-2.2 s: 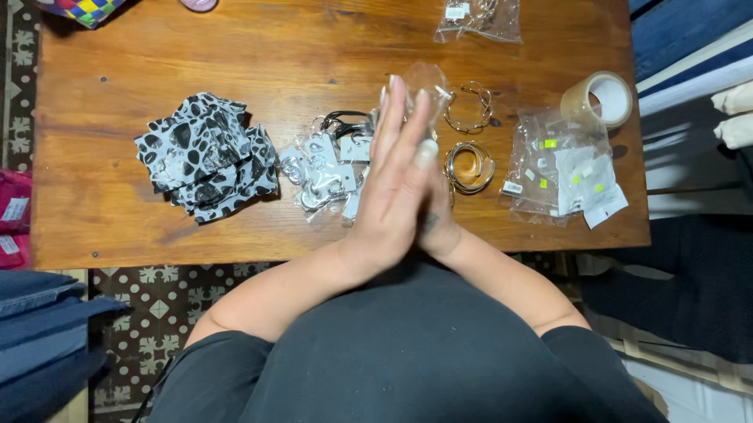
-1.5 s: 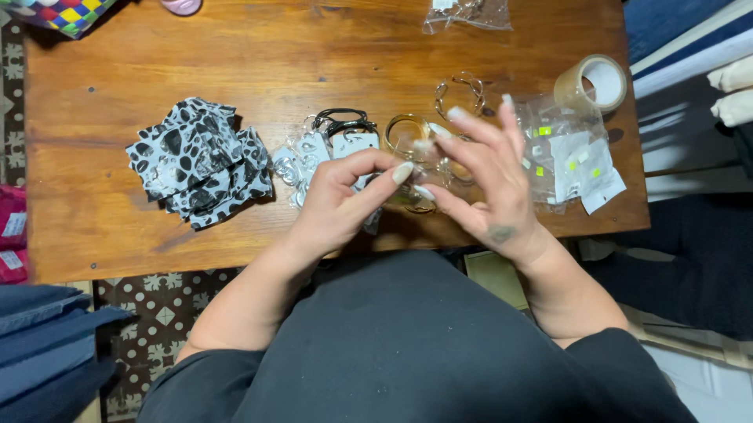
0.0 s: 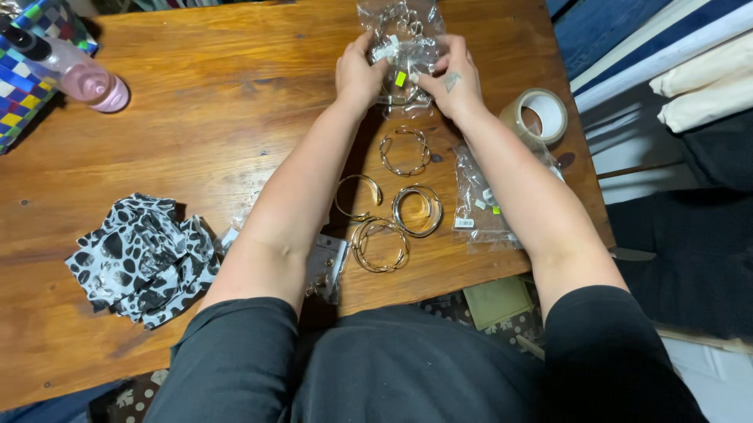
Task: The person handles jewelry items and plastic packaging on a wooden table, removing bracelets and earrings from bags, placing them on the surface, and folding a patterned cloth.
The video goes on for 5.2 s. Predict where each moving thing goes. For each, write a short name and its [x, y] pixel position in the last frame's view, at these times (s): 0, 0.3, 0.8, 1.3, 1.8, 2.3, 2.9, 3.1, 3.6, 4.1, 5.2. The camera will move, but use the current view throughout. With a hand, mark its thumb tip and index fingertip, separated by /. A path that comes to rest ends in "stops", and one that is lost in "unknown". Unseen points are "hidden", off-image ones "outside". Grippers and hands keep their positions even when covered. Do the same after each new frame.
clear plastic bag with green sticker: hidden hidden [523, 170] [569, 157] [402, 221] [364, 282] [347, 282] [351, 274] [332, 254] [289, 235] [322, 252]
twisted open bracelet: [404, 152] [404, 152] [404, 152] [404, 152] [404, 152] [404, 152] [404, 152] [404, 152] [404, 152] [400, 155] [310, 272]
left hand: [388, 58]/[370, 28] [400, 55]/[378, 28] [390, 117]/[369, 78] [414, 226]/[409, 187] [372, 242]/[373, 230] [322, 298]/[328, 289] [375, 312]/[311, 252] [373, 316]/[335, 248] [342, 276]/[282, 230] [317, 266]/[222, 221] [368, 265]/[254, 241]
right hand: [417, 78]/[439, 40] [423, 77]/[442, 41] [479, 192]/[516, 158] [570, 201]/[575, 177] [488, 250]/[511, 234] [389, 270]/[417, 212] [361, 279]/[361, 268] [363, 278]/[365, 266] [386, 242]/[379, 208] [418, 173]/[414, 157] [344, 298]/[300, 271]

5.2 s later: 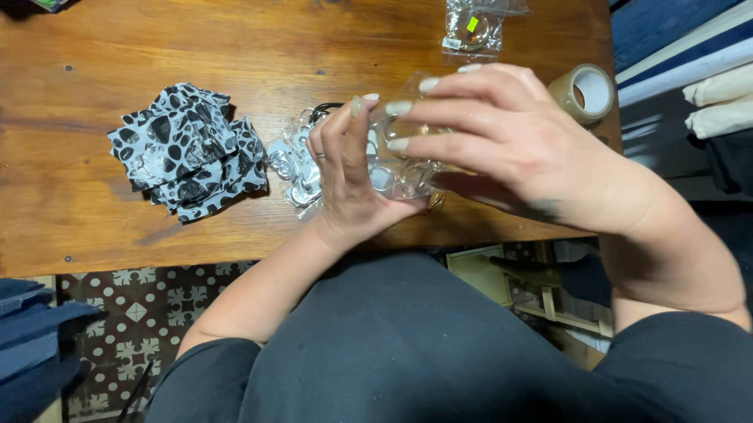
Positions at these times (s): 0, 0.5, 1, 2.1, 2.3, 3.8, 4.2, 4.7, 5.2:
clear plastic bag with green sticker: [400, 153] [436, 131] [417, 187] [407, 215] [416, 217] [478, 71] stops
twisted open bracelet: [414, 147] [427, 143] [419, 187] [405, 217] [415, 220] [478, 72] stops
clear plastic bag with green sticker: [543, 140] [543, 140] [543, 140] [543, 140] [543, 140] [543, 140] [530, 121] [486, 115] [478, 155]
torn white-backed plastic bag: [568, 166] [568, 166] [568, 166] [568, 166] [568, 166] [568, 166] [579, 151] [551, 121] [536, 105]
left hand: [437, 177]/[357, 112] [452, 197]/[358, 103] [410, 165]/[418, 153] [414, 203]/[401, 160] [421, 206]/[416, 179] [465, 32]/outside [495, 115]/[472, 92] [479, 113]/[478, 118] [472, 163]/[465, 161]
right hand: [449, 171]/[405, 142] [449, 151]/[456, 107] [450, 161]/[445, 155] [428, 209]/[423, 213] [435, 216]/[446, 212] [607, 72]/[631, 49] [534, 153]/[535, 147] [527, 143]/[544, 129] [606, 141]/[546, 124]

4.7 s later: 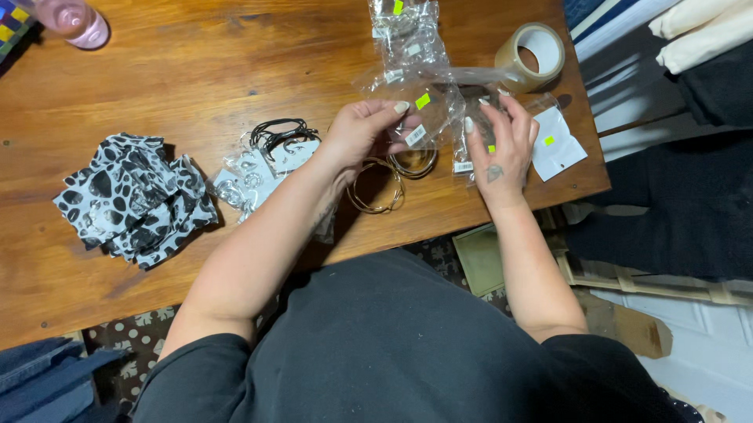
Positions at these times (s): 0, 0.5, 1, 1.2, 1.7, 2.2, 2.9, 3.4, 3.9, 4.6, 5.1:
clear plastic bag with green sticker: [424, 103] [411, 149] [371, 143] [359, 136] [309, 129] [271, 153] [305, 194] [330, 237] [319, 231] [325, 212] [333, 163]
gold wire loop cuff: [375, 186] [375, 186] [375, 186] [375, 186] [375, 186] [375, 186] [396, 190] [360, 206] [346, 203] [329, 209] [336, 165]
torn white-backed plastic bag: [494, 96] [467, 87] stops
left hand: [409, 105]/[413, 110] [399, 162]/[394, 160] [328, 173]/[329, 131] [300, 154]/[253, 96] [337, 150]/[257, 85] [312, 177]/[223, 107] [329, 225]/[288, 138] [328, 272]/[368, 185] [295, 241]/[377, 207] [285, 158]/[354, 197] [315, 177]/[267, 108]
right hand: [472, 124]/[485, 107] [531, 113]/[476, 104] [415, 126]/[423, 121] [410, 128]/[419, 123] [394, 136]/[398, 114] [416, 166]/[419, 158] [425, 189]/[409, 183] [389, 191]/[366, 184] [370, 182]/[352, 175] [346, 218]/[326, 176] [338, 197]/[362, 121]

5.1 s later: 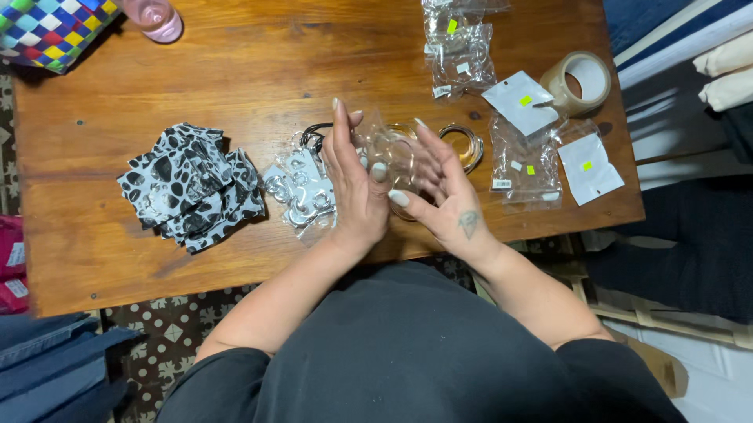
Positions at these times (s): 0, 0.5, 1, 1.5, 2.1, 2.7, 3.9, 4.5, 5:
clear plastic bag with green sticker: [394, 162] [413, 199] [432, 184] [470, 79] [462, 88] [455, 91] stops
gold wire loop cuff: [397, 165] [413, 199] [431, 186] [470, 81] [463, 90] [457, 93] stops
torn white-backed plastic bag: [521, 103] [521, 103] [521, 103] [521, 103] [521, 103] [563, 78] [365, 189] [314, 228] [331, 170]
left hand: [381, 174]/[336, 105] [399, 155]/[394, 171] [409, 140]/[404, 110] [465, 75]/[454, 80] [459, 86]/[425, 61] [439, 84]/[414, 56] [366, 211]/[362, 206] [290, 195]/[327, 203] [298, 150]/[329, 161]
right hand: [394, 196]/[422, 125] [443, 167]/[443, 142] [436, 186]/[436, 172] [481, 76]/[505, 27] [496, 72]/[521, 29] [589, 107]/[583, 85] [431, 204]/[442, 192] [344, 247]/[340, 238] [418, 137]/[424, 129]

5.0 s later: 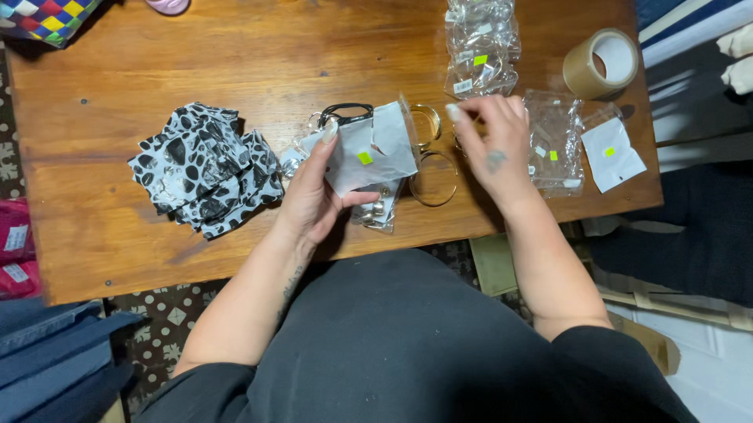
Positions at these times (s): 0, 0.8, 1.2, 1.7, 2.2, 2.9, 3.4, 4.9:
torn white-backed plastic bag: [371, 149] [410, 146] [413, 143] [431, 149] [419, 160] [405, 147] [408, 141] [458, 149]
gold cuff bangle: [421, 125] [478, 135] [482, 140] [454, 154] [443, 156] [420, 150] [414, 145] [449, 141]
left hand: [335, 128]/[361, 141] [377, 146]/[383, 145] [389, 144]/[380, 141] [405, 155]/[395, 148] [413, 166]/[402, 160] [376, 174]/[379, 180] [421, 155]/[422, 149] [436, 171]/[424, 136]
right hand: [451, 115]/[458, 108] [491, 114]/[505, 116] [501, 118]/[512, 119] [473, 131]/[485, 126] [460, 134]/[469, 129] [440, 131]/[455, 135] [437, 131]/[452, 128] [499, 107]/[493, 100]

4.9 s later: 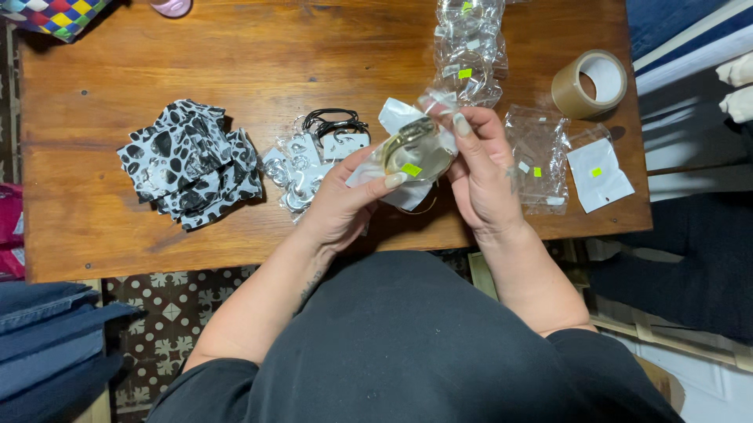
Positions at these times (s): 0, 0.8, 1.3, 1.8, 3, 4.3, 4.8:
torn white-backed plastic bag: [408, 156] [403, 166] [403, 68] [403, 8] hidden hidden hidden
clear plastic bag with white label: [535, 159] [535, 159] [535, 159] [535, 159] [409, 138] [380, 167] [396, 185]
thin gold bangle: [415, 204] [415, 204] [415, 204] [415, 204] [415, 204] [503, 154] [430, 166]
left hand: [400, 179]/[393, 144] [391, 145]/[388, 124] unknown
right hand: [461, 120]/[457, 113] [422, 135]/[423, 112] [564, 153]/[583, 128] [501, 193]/[554, 155] [462, 134]/[471, 134] [528, 159]/[528, 149] [474, 148]/[460, 142]

